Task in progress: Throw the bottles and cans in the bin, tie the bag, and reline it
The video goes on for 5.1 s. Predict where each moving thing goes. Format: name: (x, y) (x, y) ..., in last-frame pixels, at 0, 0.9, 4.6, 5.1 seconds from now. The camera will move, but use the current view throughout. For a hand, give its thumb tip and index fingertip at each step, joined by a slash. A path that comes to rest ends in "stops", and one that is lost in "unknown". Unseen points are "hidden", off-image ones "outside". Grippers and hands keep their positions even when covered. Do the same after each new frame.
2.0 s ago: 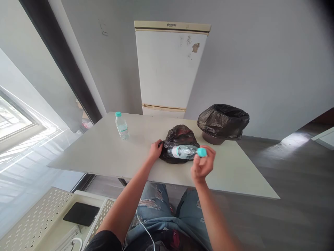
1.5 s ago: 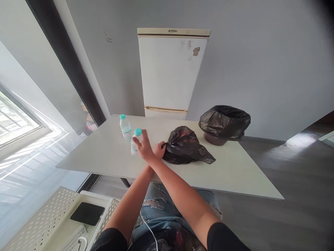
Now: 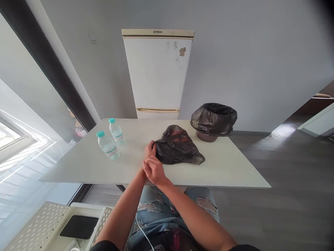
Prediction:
right hand: (143, 161)/(145, 169) (180, 145)/(179, 138) unknown

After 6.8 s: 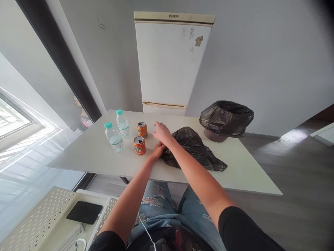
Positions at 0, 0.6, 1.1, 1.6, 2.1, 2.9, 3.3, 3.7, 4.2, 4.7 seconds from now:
black plastic bag: (192, 149) (192, 151) (190, 155) (190, 152) (187, 152) (189, 148) (182, 151) (184, 151) (186, 149) (188, 151)
left hand: (168, 144)/(169, 144) (170, 141)/(169, 138) (167, 149)/(170, 149) (165, 151)/(165, 150) (162, 155)/(160, 144) (172, 153)/(171, 144) (173, 151)/(168, 142) (173, 151)/(168, 142) (173, 151)/(168, 142) (168, 141)/(168, 138)
right hand: (154, 132)/(154, 126) (209, 162)/(200, 164) (205, 160)/(201, 159) (199, 167)/(196, 163) (225, 163)/(220, 154) (160, 142)/(156, 141) (181, 138)/(181, 133) (196, 137)/(195, 133) (196, 171)/(191, 159) (214, 168)/(209, 158)

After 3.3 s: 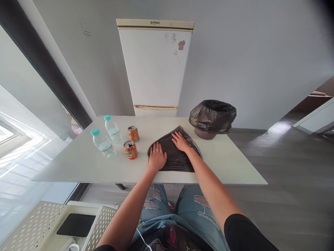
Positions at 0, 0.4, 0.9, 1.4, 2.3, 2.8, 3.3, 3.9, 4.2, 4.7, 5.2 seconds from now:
black plastic bag: (174, 152) (177, 152) (177, 150) (179, 151) (178, 159) (180, 164) (180, 162) (179, 159) (185, 159) (178, 160) (180, 159)
left hand: (165, 153)/(160, 144) (165, 152)/(160, 144) (165, 153)/(160, 144) (158, 143)/(159, 140) (157, 183)/(161, 174) (150, 162)/(151, 161) (152, 154)/(152, 147) (167, 163)/(167, 152) stops
right hand: (173, 139)/(172, 134) (186, 137)/(186, 133) (187, 170)/(182, 159) (204, 166)/(199, 156) (196, 186)/(189, 173) (202, 164)/(198, 161) (203, 148)/(201, 143) (195, 163)/(194, 154) (174, 159)/(170, 150) (188, 155)/(187, 148) (213, 162)/(212, 157)

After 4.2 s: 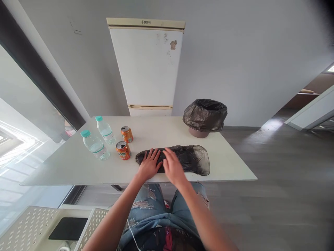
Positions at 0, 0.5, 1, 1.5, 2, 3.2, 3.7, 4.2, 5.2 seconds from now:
black plastic bag: (178, 158) (172, 159) (174, 158) (173, 159) (177, 168) (178, 160) (182, 162) (180, 161) (177, 165)
left hand: (160, 162)/(161, 151) (161, 162)/(161, 151) (161, 161)/(161, 149) (157, 162)/(158, 157) (144, 178)/(161, 166) (166, 172)/(168, 158) (178, 166)/(179, 156) (184, 173)/(177, 156) (168, 183)/(174, 179)
right hand: (166, 158)/(163, 150) (182, 154)/(181, 147) (205, 160)/(204, 155) (179, 179)/(176, 168) (186, 180)/(180, 166) (185, 156)/(189, 151) (181, 156)/(176, 150) (177, 158)/(174, 150) (188, 183)/(184, 163)

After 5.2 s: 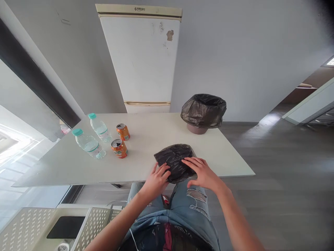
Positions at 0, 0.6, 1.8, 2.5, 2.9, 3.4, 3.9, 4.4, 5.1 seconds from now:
black plastic bag: (175, 162) (170, 161) (170, 157) (174, 158) (177, 156) (171, 157) (172, 158) (174, 157) (168, 162)
left hand: (166, 180)/(172, 175) (152, 170)/(156, 165) (166, 162)/(167, 151) (166, 166)/(168, 151) (164, 163)/(169, 152) (166, 162)/(168, 152) (166, 162)/(169, 151) (158, 155)/(163, 149) (157, 163)/(158, 161)
right hand: (186, 180)/(182, 160) (189, 172)/(182, 172) (170, 157)/(169, 149) (155, 157)/(157, 147) (160, 153)/(164, 147) (168, 156)/(171, 147) (175, 154)/(177, 146) (184, 157)/(190, 156) (171, 184)/(162, 170)

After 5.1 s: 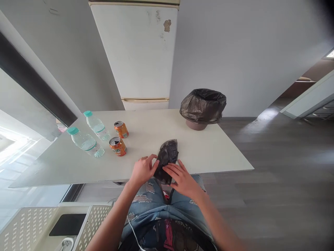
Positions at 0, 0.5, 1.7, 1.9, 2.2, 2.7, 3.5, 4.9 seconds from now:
black plastic bag: (167, 159) (168, 152) (168, 146) (174, 145) (207, 145) (217, 151) stops
clear bottle with teal cap: (85, 142) (85, 142) (85, 142) (85, 142) (85, 142) (85, 142) (85, 142) (66, 132)
small bin with black liner: (201, 109) (201, 109) (201, 109) (201, 109) (201, 109) (201, 109) (166, 120) (156, 123)
left hand: (156, 161)/(157, 158) (165, 156)/(164, 154) (149, 152)/(154, 149) (149, 152)/(154, 150) (149, 152)/(154, 151) (148, 153)/(154, 151) (148, 153)/(153, 151) (100, 138)/(62, 127)
right hand: (170, 180)/(162, 167) (173, 153)/(173, 154) (157, 156)/(155, 147) (163, 152)/(160, 145) (196, 148)/(193, 142) (209, 127)/(209, 121) (168, 121)/(164, 119) (189, 153)/(189, 148)

